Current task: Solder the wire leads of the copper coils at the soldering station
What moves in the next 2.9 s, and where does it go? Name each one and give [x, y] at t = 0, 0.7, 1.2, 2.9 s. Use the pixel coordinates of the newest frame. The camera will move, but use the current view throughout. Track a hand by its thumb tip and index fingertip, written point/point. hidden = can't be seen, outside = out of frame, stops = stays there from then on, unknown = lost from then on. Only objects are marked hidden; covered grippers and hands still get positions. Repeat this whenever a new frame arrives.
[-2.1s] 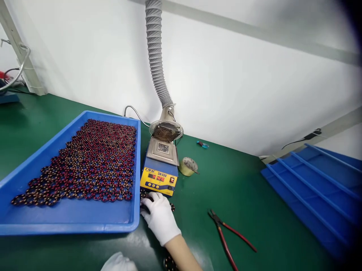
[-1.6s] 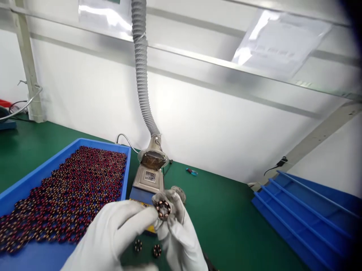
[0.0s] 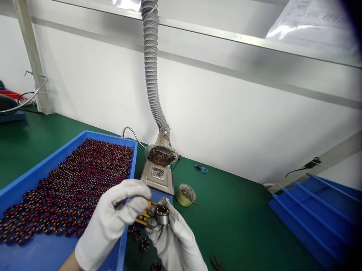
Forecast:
copper-wound ring coil with steel rim: [162, 215] [157, 216] [169, 217] [160, 215]
left hand: [146, 206]/[154, 201] [146, 201]/[151, 204] [161, 223]/[172, 211] [150, 206]/[149, 202]
right hand: [168, 215]/[161, 203] [166, 218]/[162, 201] [177, 213]/[172, 209] [156, 222]/[159, 230]

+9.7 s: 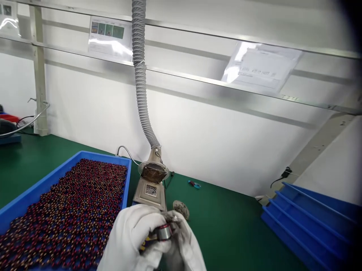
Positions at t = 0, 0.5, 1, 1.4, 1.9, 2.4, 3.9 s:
copper-wound ring coil with steel rim: [163, 232] [158, 233] [152, 230] [150, 234] [149, 231] [152, 230] [147, 229]
left hand: [163, 238]/[164, 224] [157, 237]/[159, 228] [143, 222]/[147, 229] [142, 232]/[145, 222] [138, 216]/[143, 216] [150, 234]/[154, 233] [138, 223]/[143, 215]
right hand: [178, 232]/[165, 219] [178, 221]/[169, 219] [151, 232]/[153, 219] [155, 224]/[153, 219] [156, 230]/[150, 219] [158, 231]/[151, 221] [144, 238]/[150, 241]

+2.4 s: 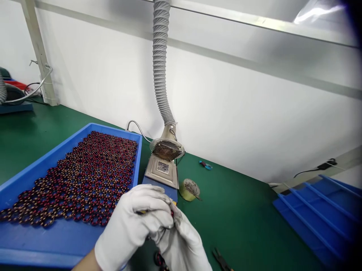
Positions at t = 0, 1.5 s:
left hand: [169, 219]/[175, 220] [154, 205]/[161, 199]
right hand: [179, 216]/[168, 203] [160, 217]/[168, 224]

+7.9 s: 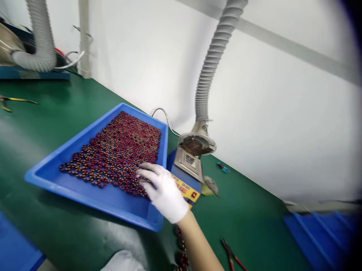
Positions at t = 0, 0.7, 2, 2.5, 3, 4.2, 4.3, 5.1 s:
copper-wound ring coil with steel rim: hidden [225, 203] [232, 209] [233, 209] hidden [233, 212] [232, 211] [227, 210]
right hand: [143, 181]/[136, 174] [232, 210]/[225, 191] [244, 209]/[231, 194] [233, 210]/[223, 194] [236, 208]/[224, 193] [240, 215]/[222, 194] [241, 218]/[223, 196] [213, 213]/[232, 222]

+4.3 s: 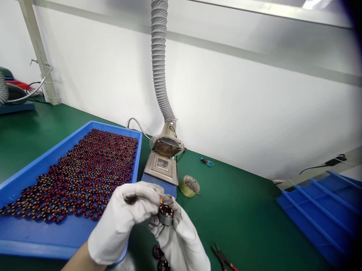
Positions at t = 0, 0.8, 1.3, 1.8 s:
left hand: [155, 205]/[157, 204] [169, 200]/[172, 198] [161, 196]/[158, 192] [162, 195]/[161, 188]
right hand: [176, 219]/[168, 198] [161, 220]/[172, 227] [157, 217]/[172, 227] [163, 217]/[168, 229]

